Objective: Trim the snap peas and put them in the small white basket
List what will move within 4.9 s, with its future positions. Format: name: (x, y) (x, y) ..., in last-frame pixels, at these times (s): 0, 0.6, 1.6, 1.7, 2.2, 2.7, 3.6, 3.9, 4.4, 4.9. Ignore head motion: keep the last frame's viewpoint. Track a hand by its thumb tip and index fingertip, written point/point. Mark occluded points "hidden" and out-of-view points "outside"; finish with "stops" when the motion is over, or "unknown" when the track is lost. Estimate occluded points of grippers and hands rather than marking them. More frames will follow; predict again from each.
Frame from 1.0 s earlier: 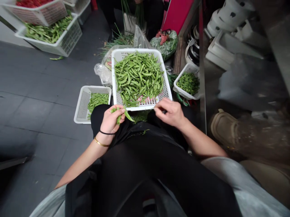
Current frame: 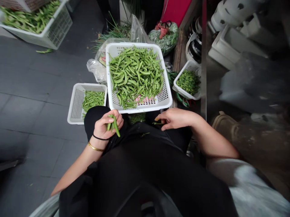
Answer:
bunch of green snap peas: (112, 124) (115, 125) (126, 131) (124, 129) (114, 125) (129, 130) hidden hidden hidden hidden
green snap pea pod: hidden (138, 102) (134, 135) (134, 129) (132, 124) (137, 125) hidden hidden hidden hidden
green snap pea pod: hidden hidden hidden hidden hidden hidden hidden hidden (142, 123) (136, 131)
left hand: (116, 119)/(117, 120) (124, 116)/(124, 117) (138, 125)/(136, 125) (132, 118)/(131, 121) (128, 123)/(126, 121) (141, 135)/(139, 133) (82, 93)/(82, 96) (86, 102)/(87, 99) (142, 125)/(140, 122) (141, 127)/(140, 126)
right hand: (161, 127)/(155, 122) (144, 102)/(145, 103) (134, 120)/(137, 121) (140, 116)/(142, 118) (138, 127)/(141, 127) (138, 125)/(142, 129) (142, 101)/(141, 102) (140, 98)/(139, 99) (144, 133)/(140, 132) (140, 121)/(143, 124)

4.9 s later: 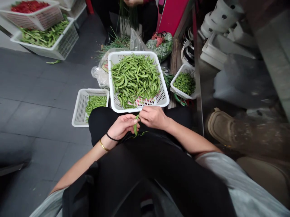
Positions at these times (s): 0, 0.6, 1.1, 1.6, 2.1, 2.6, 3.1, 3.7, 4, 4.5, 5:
green snap pea pod: (135, 126) (132, 118) (125, 126) (121, 119) (120, 115) (121, 120) (108, 116) hidden hidden hidden hidden
green snap pea pod: hidden hidden hidden hidden (133, 113) (132, 131) (127, 117) (135, 119) (115, 112) hidden hidden
bunch of green snap peas: hidden hidden hidden hidden hidden hidden hidden hidden hidden (114, 114) (122, 120)
left hand: (139, 122)/(139, 122) (134, 119)/(132, 117) (129, 125)/(127, 125) (128, 112)/(129, 119) (130, 114)/(134, 115) (135, 122)/(135, 121) (122, 112)/(117, 114) (138, 125)/(135, 128) (116, 110)/(115, 112) (123, 117)/(125, 115) (134, 119)/(137, 120)
right hand: (138, 117)/(142, 120) (134, 126)/(139, 129) (156, 128)/(152, 125) (145, 90)/(147, 91) (137, 128)/(142, 130) (137, 116)/(138, 118) (153, 107)/(153, 109) (137, 116)/(137, 118) (149, 126)/(149, 125) (145, 98)/(146, 98) (138, 125)/(140, 125)

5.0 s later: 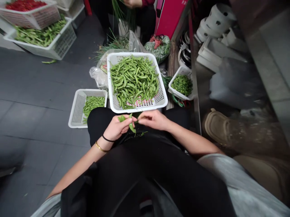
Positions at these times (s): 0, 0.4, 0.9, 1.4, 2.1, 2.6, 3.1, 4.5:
bunch of green snap peas: (122, 119) (125, 124) (118, 117) (131, 125) (113, 114) (123, 115) (123, 119) (128, 126)
green snap pea pod: (132, 125) (130, 134) (131, 120) (136, 123) hidden hidden hidden hidden
green snap pea pod: hidden hidden hidden hidden hidden (133, 119) (134, 127) (136, 128)
left hand: (134, 119)/(136, 120) (136, 125)/(138, 129) (129, 115)/(130, 116) (141, 126)/(138, 127) (124, 113)/(125, 114) (133, 113)/(133, 115) (135, 120)/(136, 121) (138, 126)/(134, 131)
right hand: (138, 124)/(139, 124) (137, 122)/(140, 123) (146, 120)/(148, 116) (135, 118)/(135, 120) (133, 105)/(136, 104) (139, 123)/(142, 124) (133, 117)/(134, 118) (135, 120)/(139, 125)

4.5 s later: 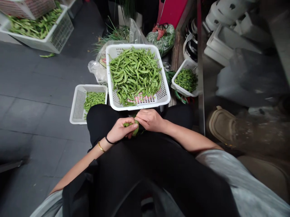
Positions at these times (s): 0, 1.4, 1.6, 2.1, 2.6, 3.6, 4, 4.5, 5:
bunch of green snap peas: (128, 125) (111, 111) (110, 107) (113, 113) (113, 117) (126, 114) (124, 116) (122, 112) (127, 115)
green snap pea pod: hidden hidden hidden hidden hidden hidden (151, 113) (134, 118) (133, 124)
green snap pea pod: hidden hidden hidden hidden hidden hidden (154, 119) (141, 119) (147, 111)
left hand: (139, 125)/(134, 130) (118, 115)/(122, 111) (118, 108)/(119, 111) (127, 112)/(125, 115) (125, 113)/(125, 115) (137, 113)/(135, 115) (136, 117)/(129, 118) (134, 111)/(128, 113) (139, 115)/(137, 118)
right hand: (136, 119)/(140, 124) (148, 111)/(146, 106) (142, 96)/(141, 96) (142, 97)/(141, 96) (141, 89)/(141, 88) (133, 119)/(144, 118) (153, 117)/(148, 102) (137, 120)/(137, 122) (138, 113)/(139, 115)

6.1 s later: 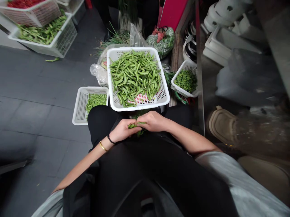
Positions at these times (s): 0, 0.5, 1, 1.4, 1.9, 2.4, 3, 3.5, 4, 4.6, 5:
bunch of green snap peas: (131, 126) (114, 118) (127, 124) (120, 118) (127, 122) (126, 124) (131, 134) (109, 116) (116, 117) (124, 124) (126, 126)
green snap pea pod: (142, 123) (142, 107) (136, 118) (134, 120) (135, 127) (133, 130) hidden hidden hidden hidden hidden
left hand: (141, 129)/(138, 130) (122, 115)/(122, 116) (139, 122)/(136, 126) (132, 116)/(130, 116) (139, 123)/(135, 124) (138, 126)/(136, 127) (140, 133)/(139, 135) (113, 108)/(117, 109) (127, 115)/(127, 117) (135, 127)/(137, 126) (136, 128)/(138, 128)
right hand: (136, 124)/(139, 127) (142, 109)/(140, 111) (137, 118)/(129, 110) (138, 120)/(138, 126) (137, 134)/(142, 135) (152, 113)/(153, 116) (140, 129)/(144, 133) (151, 123)/(150, 119) (144, 95)/(146, 95) (147, 123)/(147, 125) (142, 126)/(143, 123)

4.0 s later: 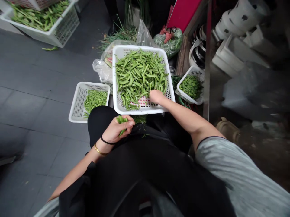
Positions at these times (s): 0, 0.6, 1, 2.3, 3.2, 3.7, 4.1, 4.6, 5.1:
bunch of green snap peas: (122, 123) (131, 131) (133, 133) (128, 123) (130, 134) (136, 135) (126, 128) (125, 128) (129, 127)
green snap pea pod: hidden hidden hidden (143, 103) (141, 135) (146, 131) hidden hidden hidden
left hand: (134, 122)/(134, 123) (143, 137)/(144, 134) (143, 137)/(144, 136) (140, 120)/(139, 118) (141, 137)/(145, 130) (148, 138)/(146, 136) (135, 123)/(131, 123) (137, 125)/(135, 126) (140, 126)/(138, 123)
right hand: (150, 99)/(151, 99) (157, 134)/(156, 135) (149, 135)/(150, 130) (149, 106)/(150, 106) (165, 118)/(164, 120) (149, 131)/(150, 138) (162, 128)/(160, 125) (153, 103)/(155, 103) (152, 104)/(153, 102)

